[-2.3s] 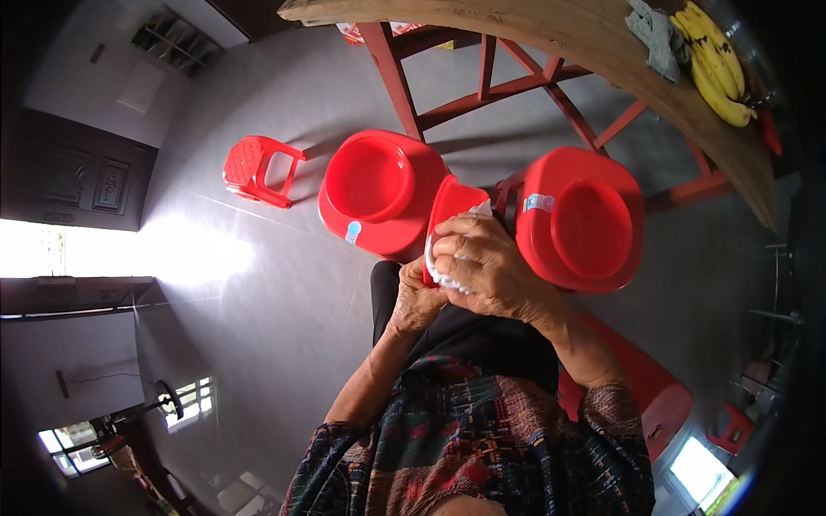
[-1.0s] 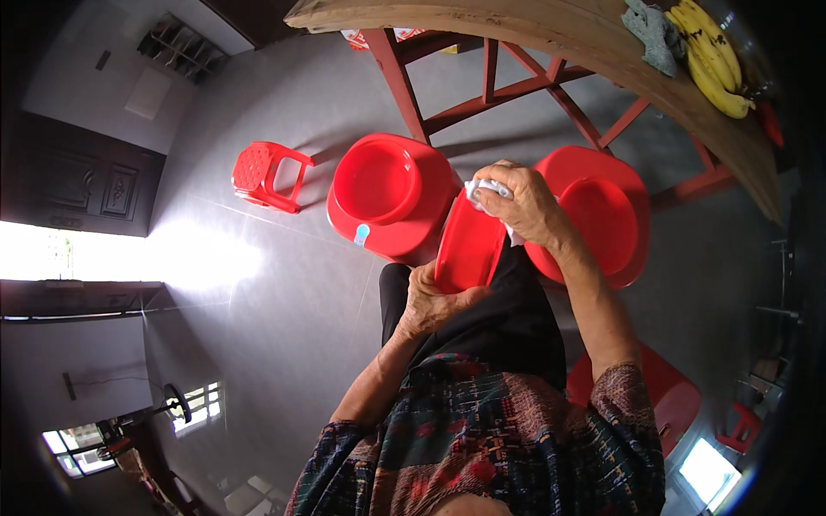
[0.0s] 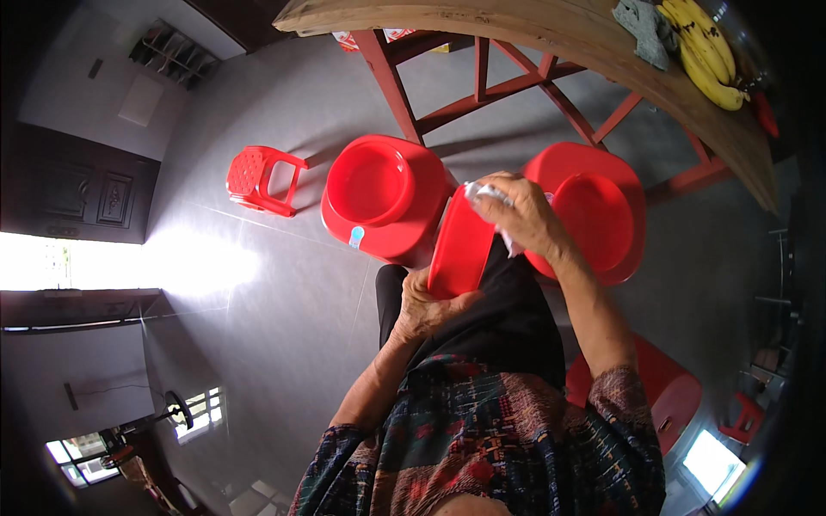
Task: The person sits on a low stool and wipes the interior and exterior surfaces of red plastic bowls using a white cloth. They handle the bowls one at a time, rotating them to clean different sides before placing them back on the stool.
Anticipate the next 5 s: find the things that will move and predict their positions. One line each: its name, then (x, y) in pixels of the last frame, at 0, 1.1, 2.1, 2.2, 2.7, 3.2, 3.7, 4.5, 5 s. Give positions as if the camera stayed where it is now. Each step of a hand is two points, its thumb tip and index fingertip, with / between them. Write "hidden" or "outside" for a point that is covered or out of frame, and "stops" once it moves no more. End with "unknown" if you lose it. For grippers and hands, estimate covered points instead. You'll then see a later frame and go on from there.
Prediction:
red plastic bowl: (462, 243) (437, 245) (459, 251) (462, 253) (445, 250) (460, 239) (449, 214) (449, 262) (456, 239)
white cloth: (489, 200) (444, 197) (484, 210) (497, 203) (459, 230) (489, 189) (439, 256) (461, 240) (484, 193)
left hand: (479, 296)/(469, 278) (413, 253)/(420, 231) (452, 282)/(450, 281) (452, 291)/(450, 288) (480, 282)/(467, 263) (476, 296)/(466, 280) (466, 285)/(456, 269) (480, 290)/(469, 252) (472, 296)/(462, 264)
right hand: (477, 201)/(477, 197) (448, 212)/(447, 173) (476, 212)/(466, 195) (492, 207)/(477, 190) (460, 242)/(451, 225) (477, 188)/(477, 178) (451, 276)/(433, 245) (468, 247)/(452, 233) (481, 196)/(474, 172)

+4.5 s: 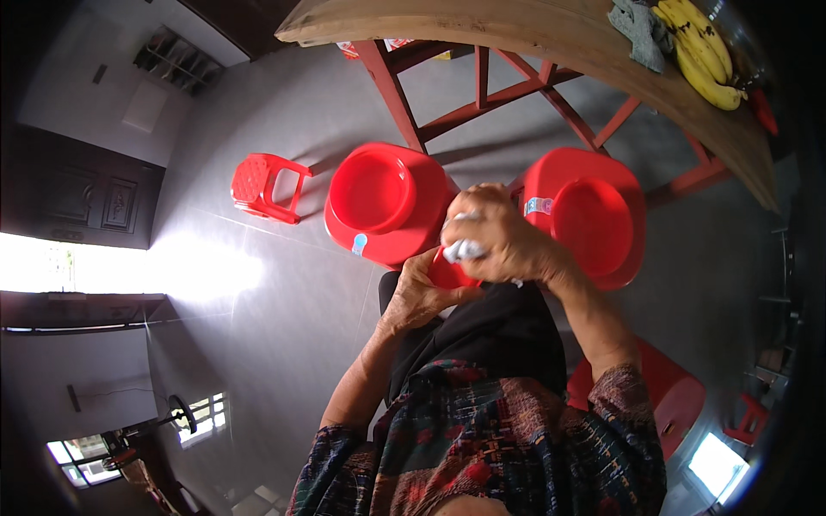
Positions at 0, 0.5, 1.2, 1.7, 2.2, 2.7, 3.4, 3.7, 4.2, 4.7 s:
red plastic bowl: (450, 268) (458, 245) (451, 245) (427, 219) (436, 249) (447, 207) (438, 227) (426, 216) (451, 227) (448, 211)
white cloth: (462, 246) (485, 199) (482, 205) (480, 231) (440, 208) (451, 249) (500, 237) (474, 253) (471, 220) (474, 246)
left hand: (481, 295)/(471, 258) (473, 302)/(464, 270) (465, 303)/(456, 277) (428, 264)/(411, 223) (415, 243)/(430, 224) (403, 232)/(442, 236) (382, 232)/(411, 213) (378, 225)/(408, 206) (430, 238)/(454, 231) (469, 247)/(465, 231)
right hand: (469, 253)/(453, 239) (481, 202)/(475, 179) (483, 202)/(470, 184) (464, 251)/(476, 208) (440, 230)/(433, 197) (445, 283)/(438, 270) (502, 217)/(497, 196) (472, 255)/(490, 216) (476, 210)/(471, 175) (480, 239)/(470, 207)

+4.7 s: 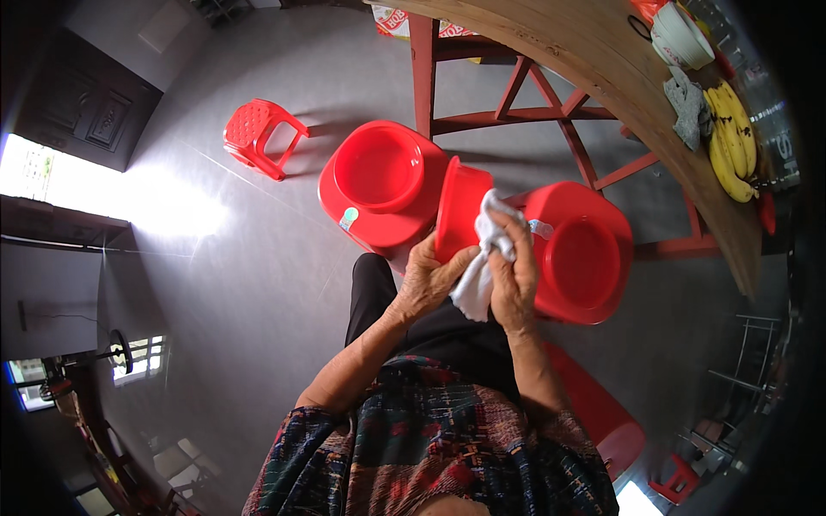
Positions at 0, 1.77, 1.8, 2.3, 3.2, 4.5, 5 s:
red plastic bowl: (462, 210) (478, 244) (478, 245) (468, 244) (464, 260) (473, 238) (466, 235)
white cloth: (485, 252) (446, 264) (447, 262) (470, 252) (489, 245) (423, 227) (459, 203)
left hand: (475, 251)/(473, 234) (431, 230)/(432, 215) (432, 230)/(434, 216) (418, 229)/(423, 214) (411, 230)/(428, 220) (386, 227)/(423, 225) (389, 227)/(413, 215)
right hand: (492, 246)/(492, 213) (461, 277)/(453, 268) (458, 276)/(451, 267) (475, 273)/(475, 269) (501, 264)/(500, 261) (422, 250)/(414, 224) (455, 212)/(476, 180)

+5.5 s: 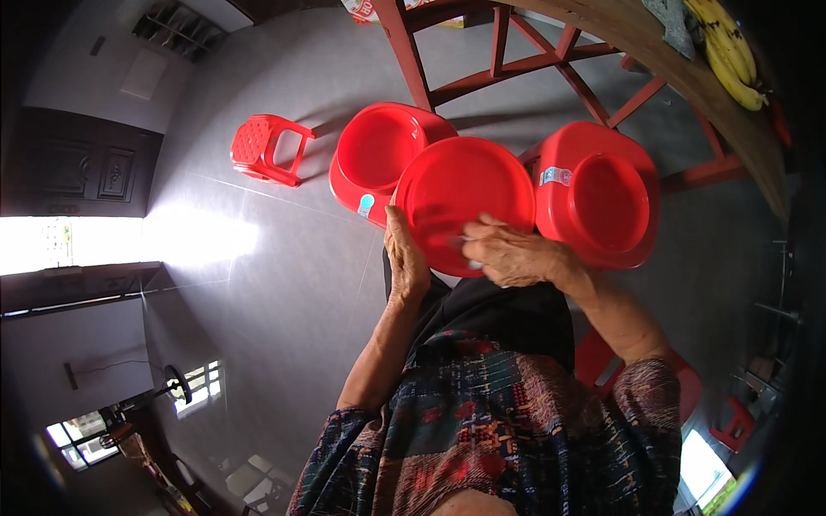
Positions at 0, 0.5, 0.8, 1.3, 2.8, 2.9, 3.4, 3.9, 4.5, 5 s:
red plastic bowl: (463, 206) (470, 196) (460, 198) (457, 193) (375, 154) stops
white cloth: (471, 250) (436, 216) (466, 180) (446, 270) (556, 283) (586, 284) (635, 272) (625, 269) (626, 274) (627, 277)
left hand: (386, 208)/(412, 194) (391, 205)/(418, 189) (401, 198)/(404, 179) (397, 205)/(399, 181) (349, 176)/(321, 170) (353, 171)/(326, 167) (557, 193)/(545, 187) (568, 189)/(555, 186) (573, 192)/(562, 189) (573, 186)/(563, 183)
right hand: (489, 263)/(479, 256) (448, 238)/(430, 222) (484, 215)/(477, 203) (451, 275)/(438, 255) (552, 252)/(545, 264) (583, 252)/(579, 254) (638, 237)/(641, 240) (631, 238)/(633, 239) (632, 243)/(634, 247) (634, 244)/(636, 251)

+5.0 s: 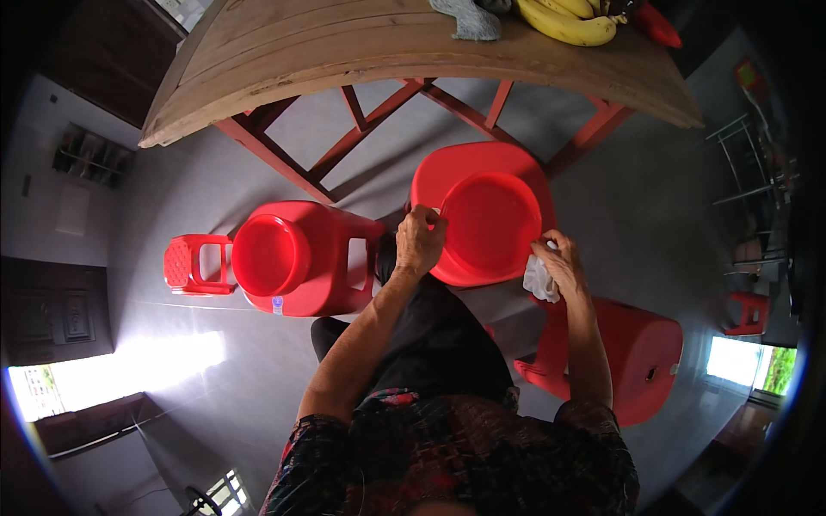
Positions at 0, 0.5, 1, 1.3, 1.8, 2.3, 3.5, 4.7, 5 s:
red plastic bowl: (489, 223) (494, 224) (404, 239) (388, 247) (384, 244) (378, 258) (364, 262) (351, 271) (368, 280)
white cloth: (539, 276) (552, 283) (401, 200) (406, 270) (396, 218) (374, 301) (390, 236) (390, 267) (362, 231)
left hand: (444, 220)/(435, 221) (453, 236)/(444, 210) (385, 276)/(365, 232) (362, 273)/(344, 243) (354, 269)/(343, 246) (330, 273)/(345, 253) (319, 276)/(316, 250) (304, 290)/(310, 266) (317, 282)/(337, 261)
right hand: (533, 243)/(540, 247) (547, 241)/(547, 246) (414, 217)/(398, 193) (432, 288)/(410, 260) (415, 225)/(409, 197) (389, 304)/(379, 299) (403, 254)/(387, 236) (396, 289)/(379, 275) (363, 252)/(355, 245)

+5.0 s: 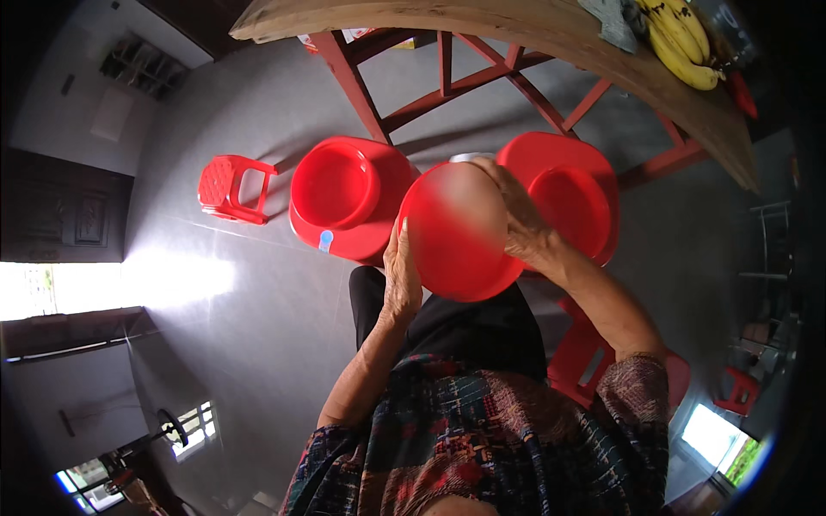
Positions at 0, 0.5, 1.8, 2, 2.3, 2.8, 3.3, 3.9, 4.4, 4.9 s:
red plastic bowl: (461, 231) (450, 222) (445, 214) (461, 219) (459, 226) (432, 212) (432, 207) (443, 211) (439, 212) (444, 218)
white cloth: (467, 181) (489, 180) (446, 231) (414, 236) (435, 170) (409, 254) (443, 215) (456, 258) (520, 173) (464, 187)
left hand: (403, 220)/(422, 206) (398, 215)/(402, 196) (379, 215)/(398, 200) (379, 221)/(413, 219) (390, 216)/(416, 207) (359, 221)/(389, 212) (378, 210)/(376, 190) (408, 222)/(376, 198) (452, 257)/(450, 237) (467, 266)/(464, 249)
right hand: (460, 203)/(455, 193) (489, 204)/(492, 189) (463, 265)/(453, 243) (424, 261)/(409, 239) (431, 185)/(430, 170) (430, 264)/(403, 257) (448, 237)/(441, 216) (469, 261)/(460, 260) (498, 216)/(512, 176) (456, 206)/(460, 176)

